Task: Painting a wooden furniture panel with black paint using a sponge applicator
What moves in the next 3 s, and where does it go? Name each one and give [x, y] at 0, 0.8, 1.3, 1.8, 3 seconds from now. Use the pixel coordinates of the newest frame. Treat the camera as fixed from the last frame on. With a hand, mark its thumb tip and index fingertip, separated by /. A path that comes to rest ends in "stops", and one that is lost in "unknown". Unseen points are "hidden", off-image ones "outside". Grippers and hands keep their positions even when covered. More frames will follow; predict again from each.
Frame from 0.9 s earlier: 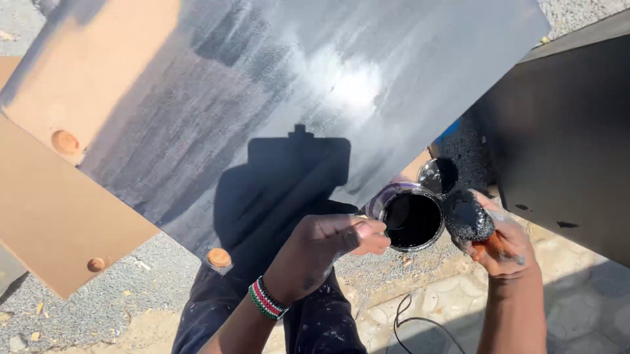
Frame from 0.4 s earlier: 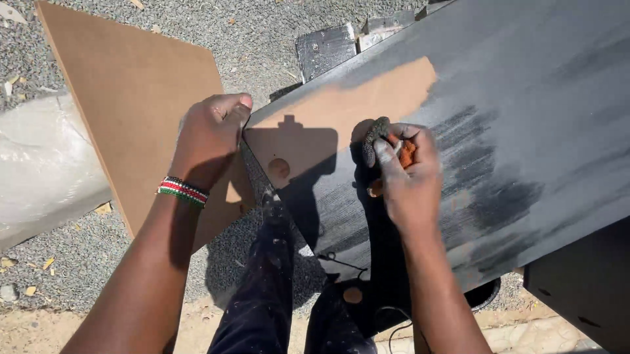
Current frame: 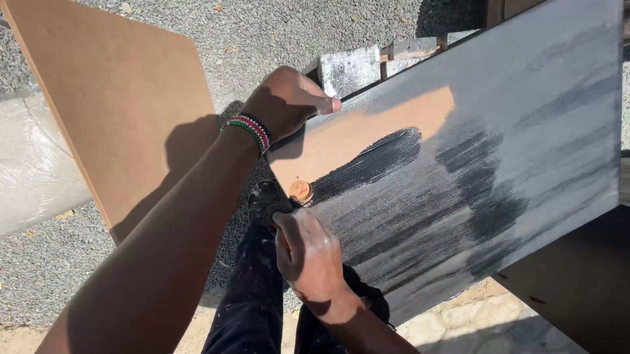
paint-soaked sponge applicator: [285, 222] [499, 93] [488, 72] [362, 99] [284, 161]
left hand: [339, 106]/[328, 109] [342, 109]/[321, 111] [342, 115]/[301, 106] [339, 89]/[315, 92] [349, 39]/[324, 77]
right hand: [297, 220]/[292, 212] [493, 108]/[496, 104] [483, 94]/[484, 85] [368, 116]/[365, 114] [297, 180]/[292, 171]

